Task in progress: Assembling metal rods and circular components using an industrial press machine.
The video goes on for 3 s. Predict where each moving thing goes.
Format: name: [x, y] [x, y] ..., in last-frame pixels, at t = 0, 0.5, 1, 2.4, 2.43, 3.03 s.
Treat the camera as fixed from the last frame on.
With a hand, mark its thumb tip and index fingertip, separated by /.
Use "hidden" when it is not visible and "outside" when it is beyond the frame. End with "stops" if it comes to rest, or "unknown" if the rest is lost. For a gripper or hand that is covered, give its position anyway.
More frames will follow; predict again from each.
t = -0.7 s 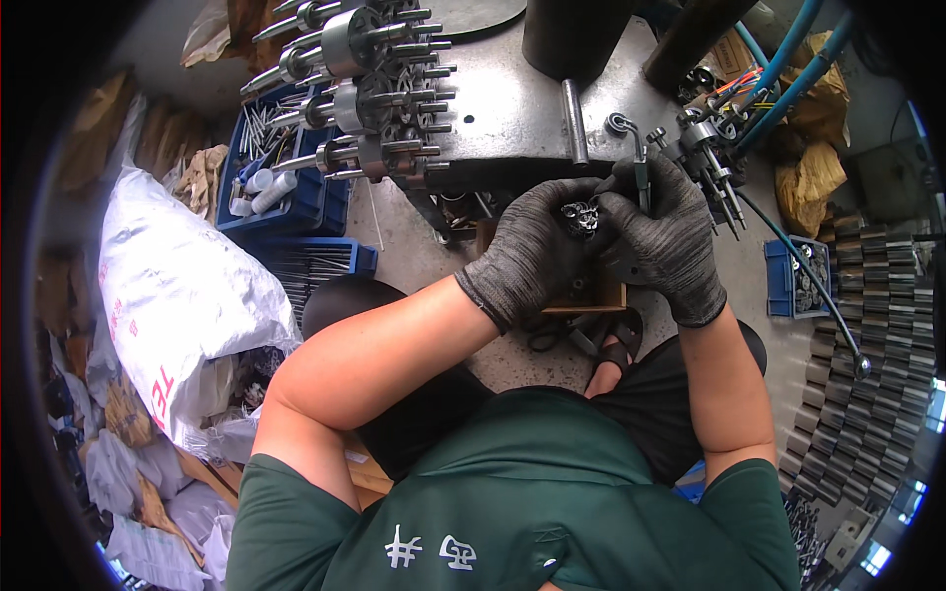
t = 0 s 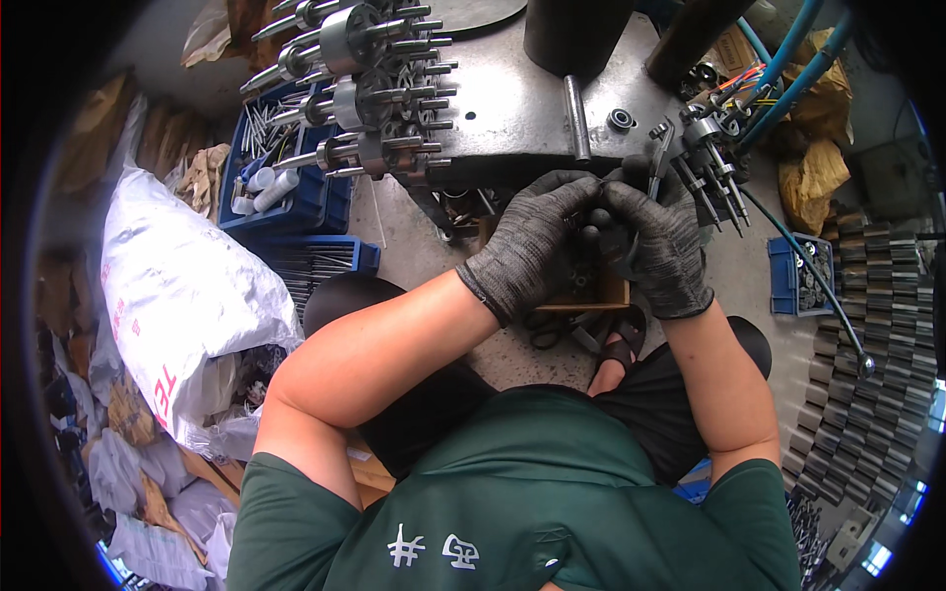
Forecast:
green-handled bent-nose circlip pliers: [655, 170] [659, 174] [683, 174] [611, 178] [611, 178] [589, 181]
bunch of small metal retaining rings: hidden hidden [585, 235] [537, 181] [536, 182] [525, 214]
left hand: [590, 184]/[598, 179] [606, 201]/[609, 198] [608, 197]/[617, 199] [558, 188]/[550, 172] [560, 189]/[550, 172] [542, 193]/[547, 184]
right hand: [616, 189]/[619, 167] [626, 212]/[628, 180] [633, 205]/[637, 171] [642, 224]/[626, 160] [643, 223]/[627, 161] [589, 223]/[582, 168]

